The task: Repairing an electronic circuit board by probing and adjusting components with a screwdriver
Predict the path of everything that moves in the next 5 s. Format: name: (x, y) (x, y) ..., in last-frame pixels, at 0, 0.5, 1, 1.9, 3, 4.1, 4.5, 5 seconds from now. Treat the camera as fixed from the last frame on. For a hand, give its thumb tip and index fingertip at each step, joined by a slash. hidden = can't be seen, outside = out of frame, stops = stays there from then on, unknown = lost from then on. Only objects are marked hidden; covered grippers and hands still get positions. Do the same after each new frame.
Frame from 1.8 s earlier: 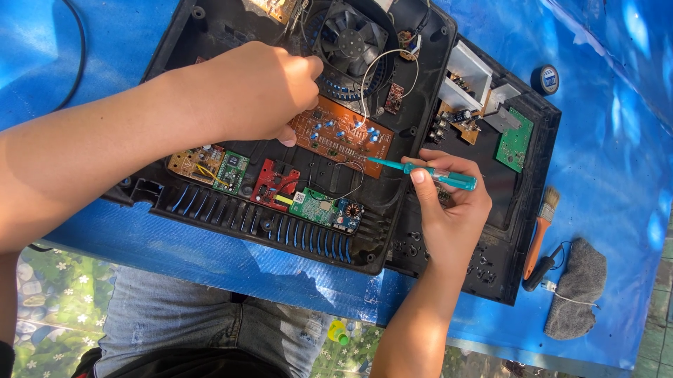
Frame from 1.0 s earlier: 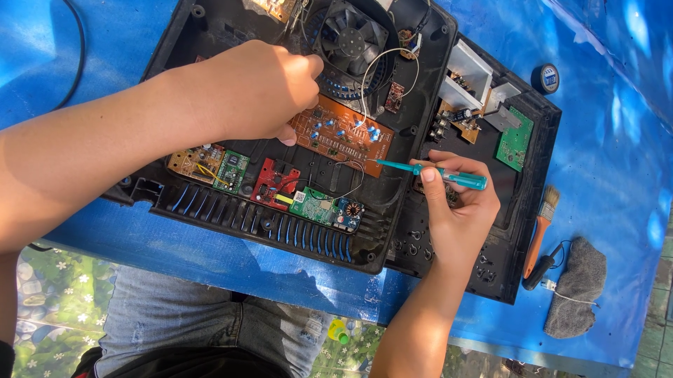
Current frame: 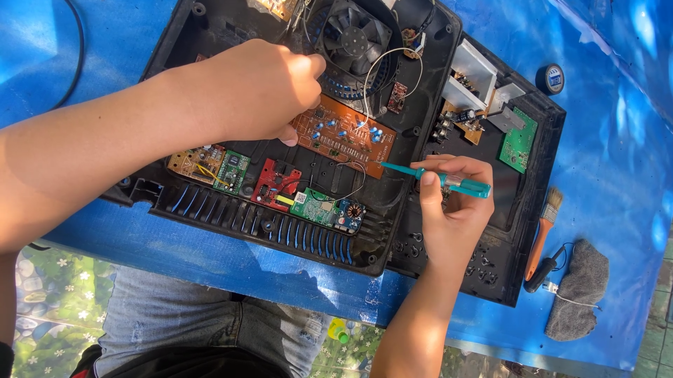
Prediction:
teal tester screwdriver: (434, 177) (437, 177) (444, 181) (437, 181) (437, 197) (449, 195) stops
left hand: (290, 139)/(278, 107) (289, 139)/(279, 107) (294, 139)/(294, 105) (295, 140)/(298, 104) (299, 139)/(297, 98) (303, 146)/(305, 95) (298, 146)/(305, 94) (305, 147)/(303, 91)
right hand: (427, 172)/(444, 171) (430, 171)/(447, 171) (437, 172)/(446, 171) (427, 170)/(435, 168) (422, 185)/(436, 189) (457, 191)/(458, 191) stops

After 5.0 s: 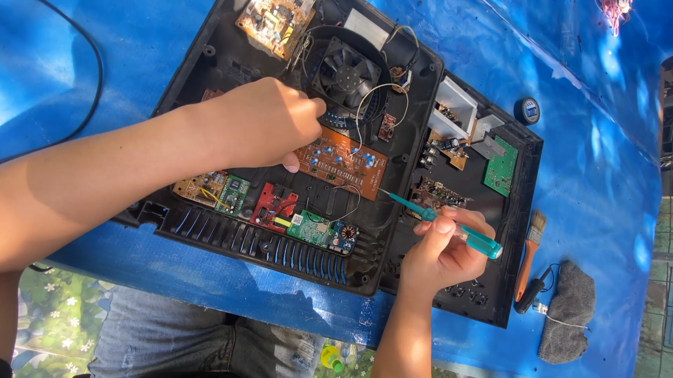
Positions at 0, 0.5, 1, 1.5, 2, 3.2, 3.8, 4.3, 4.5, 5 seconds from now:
teal tester screwdriver: (440, 220) (435, 219) (427, 218) stops
left hand: (304, 174)/(303, 122) (306, 180)/(304, 128) (308, 177)/(308, 130) (309, 176)/(304, 134) (299, 174)/(308, 130) (299, 170)/(290, 141) (298, 170)/(290, 140) (300, 170)/(293, 138) stops
right hand: (448, 217)/(446, 216) (440, 216)/(445, 214) (427, 213)/(434, 212) stops

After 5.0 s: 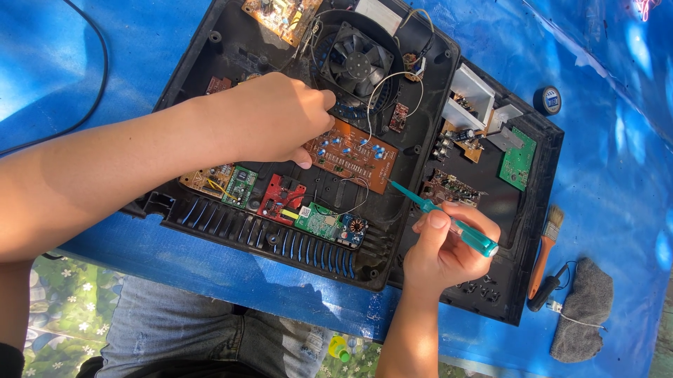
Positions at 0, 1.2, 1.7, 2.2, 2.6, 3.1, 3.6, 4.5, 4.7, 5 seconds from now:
teal tester screwdriver: (441, 213) (438, 213) (432, 210) (388, 202) stops
left hand: (312, 166)/(303, 127) (313, 173)/(309, 126) (352, 175)/(281, 140) (327, 145)/(320, 121) (347, 139)/(323, 123) stops
right hand: (441, 209)/(447, 208) (441, 209)/(444, 209) (436, 214)/(441, 208) (392, 208)/(393, 195) stops

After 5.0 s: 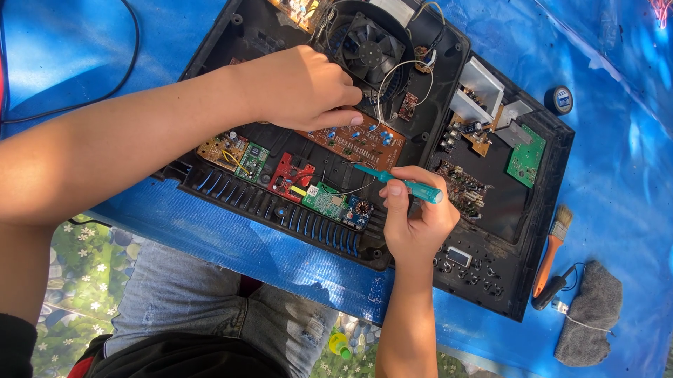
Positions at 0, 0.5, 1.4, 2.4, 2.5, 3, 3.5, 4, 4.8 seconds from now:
teal tester screwdriver: (392, 180) (392, 180) (414, 185) (496, 167) (486, 161) (479, 166) (445, 172) (447, 174) (459, 176)
left hand: (358, 118)/(334, 105) (357, 118)/(333, 103) (357, 117)/(334, 103) outside outside/(223, 3) (303, 99)/(321, 88) (295, 137)/(315, 97) (298, 136)/(311, 105) (298, 135)/(313, 103)
right hand: (397, 183)/(396, 174) (398, 184)/(397, 173) (423, 193)/(421, 181) (485, 206)/(506, 180) (475, 204)/(495, 174) (472, 198)/(491, 176) (445, 194)/(456, 176) (449, 198)/(461, 178) (464, 188)/(470, 173)

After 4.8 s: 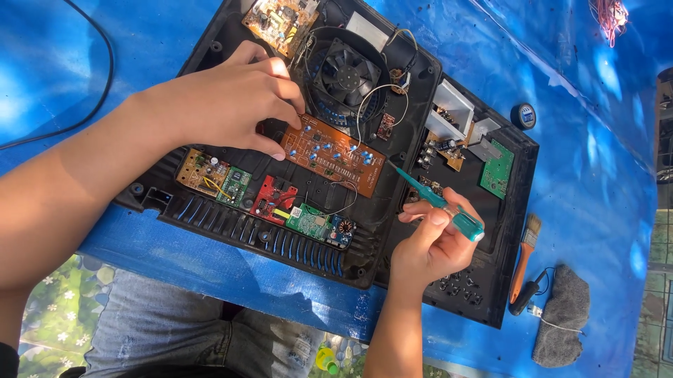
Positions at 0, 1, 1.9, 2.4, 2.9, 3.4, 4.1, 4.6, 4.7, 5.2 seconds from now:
teal tester screwdriver: (436, 200) (448, 196) (417, 158) (411, 153) (422, 160) (419, 160) (417, 156) (417, 159) (421, 160) (413, 161)
left hand: (280, 160)/(294, 128) (278, 157)/(308, 115) (277, 157)/(315, 118) (274, 156)/(308, 118) (274, 159)/(311, 119) (273, 160)/(306, 121) stops
right hand: (442, 212)/(447, 196) (462, 197)/(447, 191) (418, 158)/(436, 151) (420, 162)/(418, 141) (427, 158)/(441, 160) (427, 157)/(439, 157) (420, 155)/(434, 147) (421, 162)/(442, 144) (429, 165)/(447, 144) (420, 162)/(440, 142)

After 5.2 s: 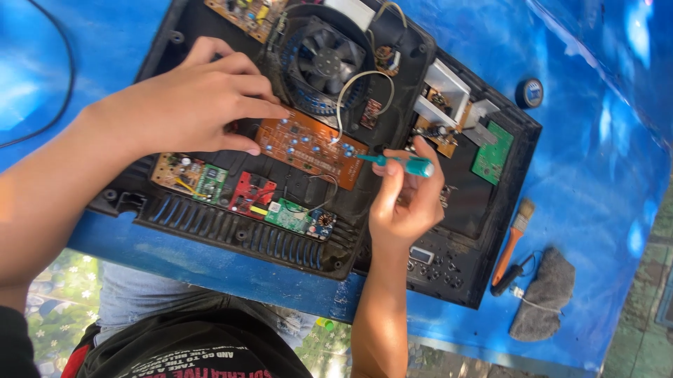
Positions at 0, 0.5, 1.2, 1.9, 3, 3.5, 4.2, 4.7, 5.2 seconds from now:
teal tester screwdriver: (389, 163) (375, 172) (374, 166) (371, 169) (364, 176) (360, 176) (364, 178) (373, 194) (218, 196)
left hand: (254, 154)/(285, 113) (257, 153)/(287, 111) (257, 153)/(285, 113) (257, 153)/(284, 113) (256, 153)/(282, 114) (255, 153)/(280, 115) (254, 153)/(284, 112) (265, 146)/(280, 114) (201, 109)/(210, 102)
right hand: (394, 165)/(417, 143) (383, 187)/(410, 175) (376, 168)/(400, 163) (371, 171)/(397, 163) (368, 178)/(390, 164) (359, 180)/(386, 165) (364, 179)/(389, 162) (393, 201)/(428, 197) (234, 201)/(254, 180)

